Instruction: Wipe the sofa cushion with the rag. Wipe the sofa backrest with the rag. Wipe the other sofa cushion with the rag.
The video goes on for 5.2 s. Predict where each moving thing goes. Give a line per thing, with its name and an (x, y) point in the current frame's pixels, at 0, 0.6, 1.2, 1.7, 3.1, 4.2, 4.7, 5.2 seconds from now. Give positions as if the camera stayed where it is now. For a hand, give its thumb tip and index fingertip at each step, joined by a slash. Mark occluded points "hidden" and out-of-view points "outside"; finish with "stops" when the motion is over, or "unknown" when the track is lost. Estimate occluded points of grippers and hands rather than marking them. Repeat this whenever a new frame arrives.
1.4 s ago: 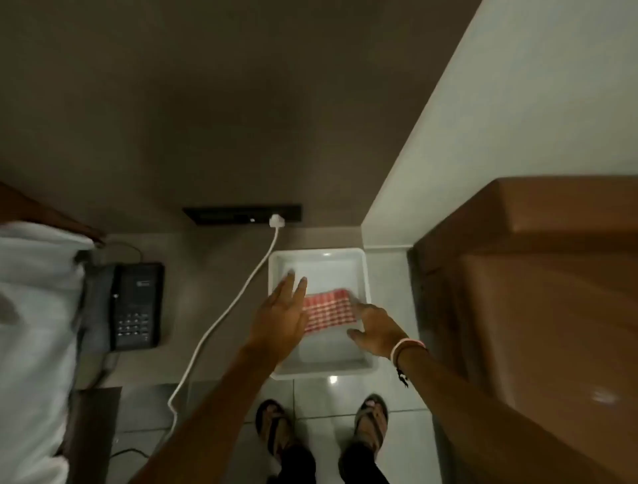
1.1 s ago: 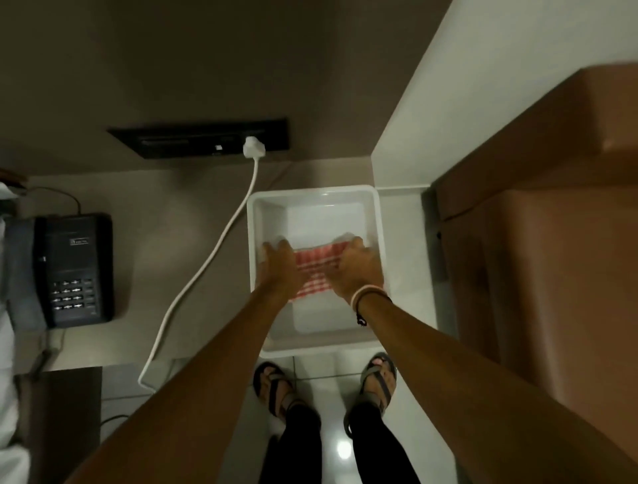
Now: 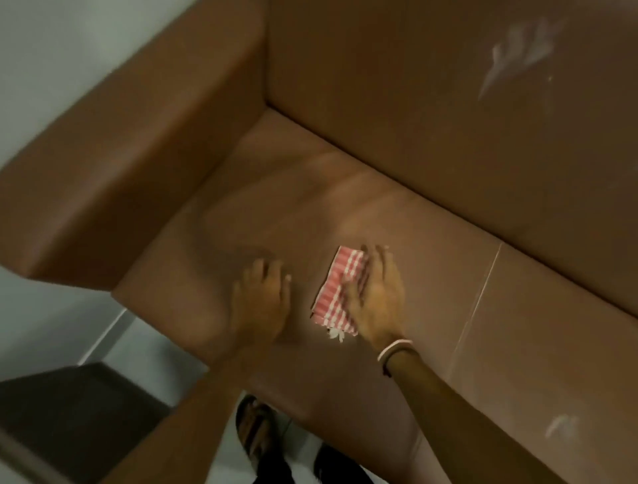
red and white checkered rag: (341, 290) (354, 263) (314, 279) (297, 307) (588, 55) outside outside outside
left hand: (283, 280)/(276, 270) (259, 246)/(259, 215) (257, 246)/(258, 216) (259, 245)/(257, 216) outside outside outside (615, 306)/(626, 268)
right hand: (349, 279)/(372, 253) (342, 251)/(368, 230) (306, 296)/(311, 257) (292, 324)/(280, 287) (567, 78)/(612, 13) outside outside outside

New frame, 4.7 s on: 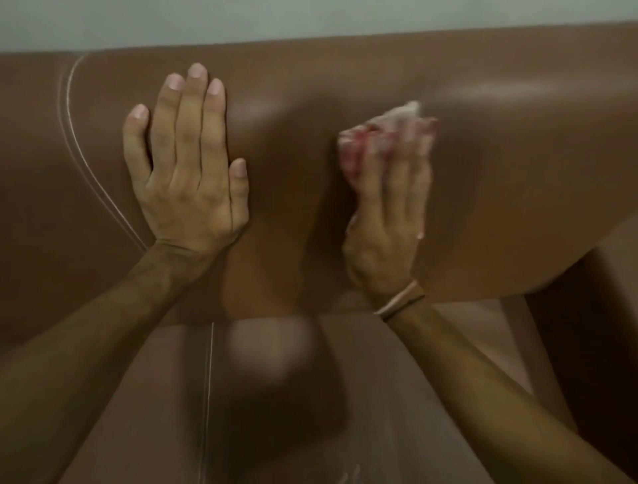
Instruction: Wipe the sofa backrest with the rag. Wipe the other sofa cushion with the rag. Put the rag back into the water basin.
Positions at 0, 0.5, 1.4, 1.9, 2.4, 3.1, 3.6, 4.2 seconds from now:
red and white checkered rag: (387, 155) (430, 394) outside outside outside (418, 461) outside outside
left hand: (231, 151)/(205, 74) (252, 378)/(237, 334) outside/(196, 477) outside/(174, 481) outside/(174, 481) outside/(177, 478) outside outside
right hand: (382, 192)/(374, 139) (447, 427)/(430, 364) outside outside outside (418, 483)/(406, 429) outside outside

